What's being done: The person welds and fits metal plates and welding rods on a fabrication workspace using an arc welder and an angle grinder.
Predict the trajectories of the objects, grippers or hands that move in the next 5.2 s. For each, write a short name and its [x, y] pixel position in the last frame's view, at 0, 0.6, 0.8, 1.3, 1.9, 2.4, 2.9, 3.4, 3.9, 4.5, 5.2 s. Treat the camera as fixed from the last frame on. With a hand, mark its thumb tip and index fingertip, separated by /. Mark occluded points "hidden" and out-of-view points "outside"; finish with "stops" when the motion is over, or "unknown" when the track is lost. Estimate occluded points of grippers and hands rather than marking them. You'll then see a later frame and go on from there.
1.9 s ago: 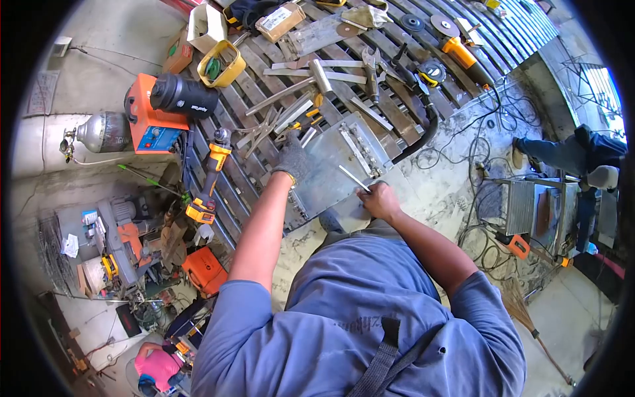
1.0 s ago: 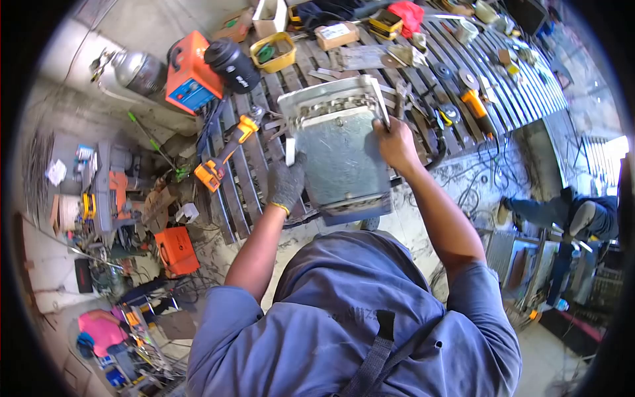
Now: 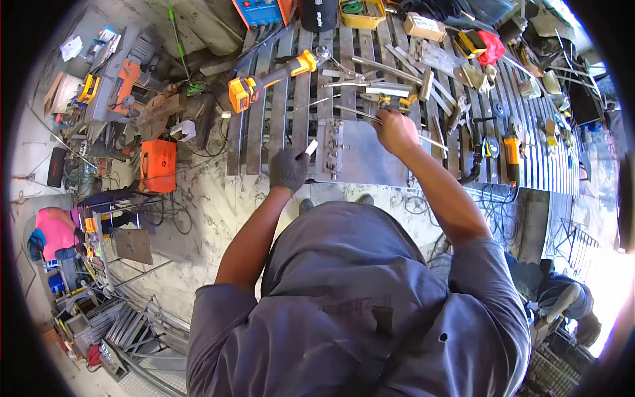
long thin metal strip: [389, 122] [426, 210] [425, 217] [431, 221] [395, 142] [384, 133] [379, 132] [382, 130] [379, 131] stops
short metal bar piece: [311, 149] [321, 133] [324, 129] [320, 145] hidden hidden hidden hidden hidden hidden hidden
left hand: [308, 154]/[302, 157] [329, 137]/[321, 140] [329, 133]/[320, 135] [318, 157]/[322, 134] [321, 160]/[327, 135] stops
right hand: [376, 125]/[379, 122] [419, 209]/[424, 205] [418, 217]/[422, 212] [425, 220]/[422, 214] [396, 149]/[385, 138] [382, 142]/[372, 130] [380, 143]/[372, 129] [381, 140]/[370, 127] [380, 141]/[370, 128] [372, 115]/[370, 108] [363, 127]/[367, 122]

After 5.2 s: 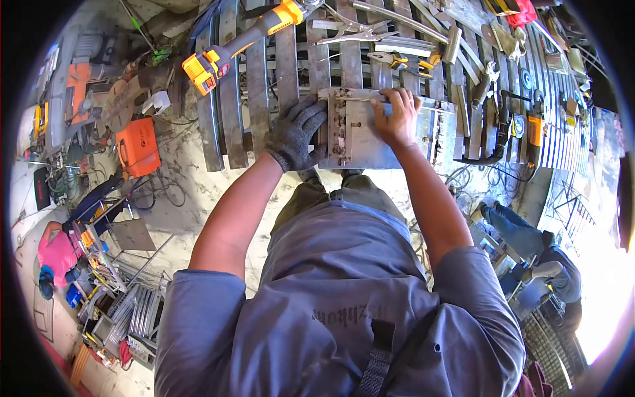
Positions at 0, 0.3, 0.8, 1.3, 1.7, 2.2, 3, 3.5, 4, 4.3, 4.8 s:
long thin metal strip: [393, 102] [391, 103] [391, 104] [385, 101] [382, 102] [381, 100] [387, 106] [389, 104] [409, 114] [386, 155] [391, 161]
right hand: [374, 100]/[379, 94] [377, 101]/[375, 101] [377, 101]/[375, 99] [375, 99]/[373, 95] [371, 98]/[371, 96] [367, 99]/[367, 98] [370, 103]/[373, 99] [368, 101]/[375, 101] [387, 103]/[390, 101] [370, 154]/[370, 153] [371, 160]/[372, 159]

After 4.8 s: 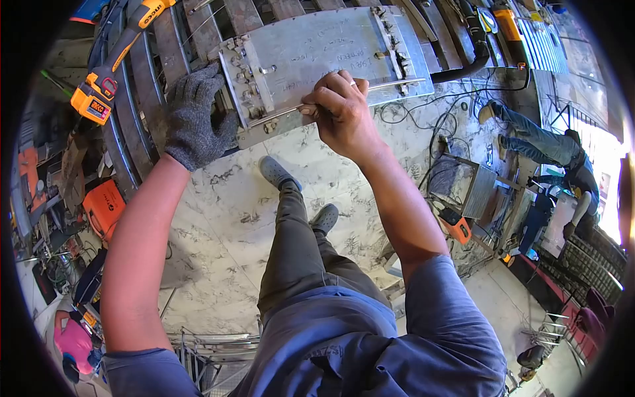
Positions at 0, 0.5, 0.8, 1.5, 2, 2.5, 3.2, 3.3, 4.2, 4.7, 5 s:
long thin metal strip: [337, 96] [325, 99] [322, 99] [317, 101] [319, 97] [318, 94] [374, 172] [364, 212] [374, 221] [346, 66] outside
left hand: [229, 109]/[225, 75] [230, 112]/[220, 76] [229, 112]/[221, 76] [229, 116]/[214, 80] [231, 110]/[209, 68] [232, 114]/[215, 78] [228, 111]/[230, 69] [227, 113]/[229, 72] [227, 113]/[223, 73] [264, 91]/[250, 51] [270, 15]/[282, 11]
right hand: [308, 106]/[306, 103] [306, 107]/[305, 104] [303, 108]/[299, 107] [300, 110]/[298, 105] [306, 105]/[305, 97] [297, 102]/[299, 102] [346, 174]/[358, 176] [345, 210]/[355, 216] [376, 227]/[373, 226] [379, 66]/[365, 55] outside

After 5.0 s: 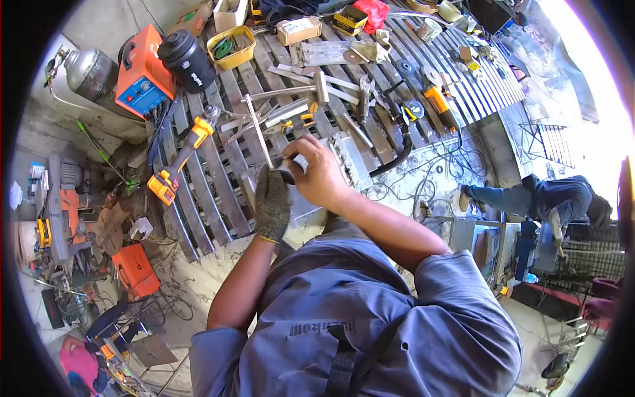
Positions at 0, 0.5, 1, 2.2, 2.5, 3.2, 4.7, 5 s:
metal plate jig with welded brackets: [308, 189] [308, 189] [308, 189] [308, 189] [308, 189] [308, 189] [301, 181] [306, 176]
long thin metal strip: [268, 161] [232, 155] [233, 147] [223, 157] stops
orange corded angle grinder: [438, 100] [437, 100] [459, 118] [440, 289] [421, 278] [319, 235] [317, 235] [300, 213]
left hand: [274, 175]/[279, 169] [222, 170]/[221, 166] [220, 158]/[218, 153] [375, 340]/[392, 303] [346, 343]/[361, 309] [259, 195]/[265, 183] [250, 196]/[251, 183] [250, 205]/[255, 195]
right hand: [294, 159]/[291, 152] [437, 114]/[445, 102] [457, 132]/[464, 125] [436, 293]/[436, 276] [412, 279]/[416, 264] [307, 244]/[331, 213] [304, 239]/[332, 215] [285, 216]/[314, 190]

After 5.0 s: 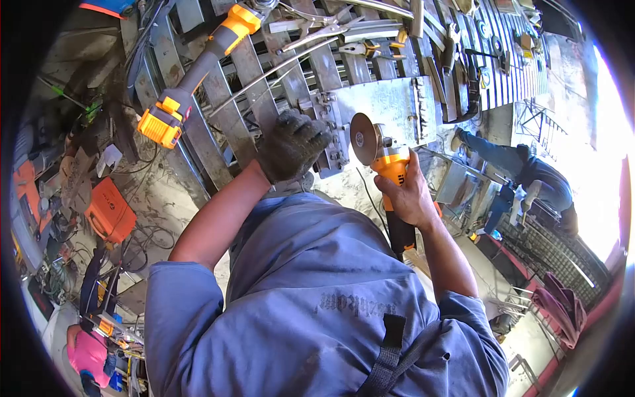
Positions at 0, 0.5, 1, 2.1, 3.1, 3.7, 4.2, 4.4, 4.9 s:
orange corded angle grinder: [394, 177] [387, 164] [384, 160] stops
right hand: [379, 179]/[406, 148] [372, 170]/[404, 141] [368, 163]/[399, 137] [368, 164]/[393, 126] [374, 164]/[404, 134] [373, 170]/[401, 138] [370, 166]/[395, 136] [370, 164]/[397, 133] [372, 163]/[399, 132]

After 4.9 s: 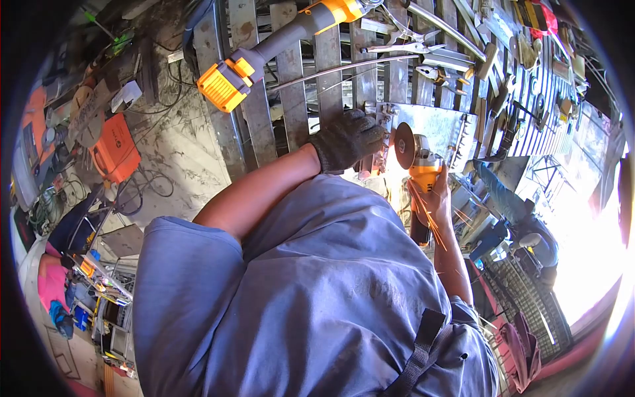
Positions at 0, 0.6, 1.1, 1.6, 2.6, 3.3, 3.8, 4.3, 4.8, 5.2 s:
orange corded angle grinder: [424, 180] [424, 179] [448, 196] [495, 207] [525, 179] [530, 133] [534, 141] [537, 135] [540, 145] [540, 145]
left hand: [369, 151]/[383, 143] [368, 151]/[382, 142] [361, 148]/[378, 142] [436, 223]/[456, 206] [493, 232]/[509, 217] [399, 209]/[392, 195] [393, 204]/[388, 190] [389, 207]/[381, 192] [404, 178]/[399, 162] [455, 67]/[466, 48]
right hand: [412, 181]/[441, 160] [410, 180]/[438, 160] [435, 194]/[447, 177] [491, 201]/[487, 191] [511, 175]/[514, 167] [521, 127]/[525, 128] [524, 137]/[535, 138] [523, 131]/[541, 128] [528, 149]/[545, 148] [488, 209]/[507, 204]

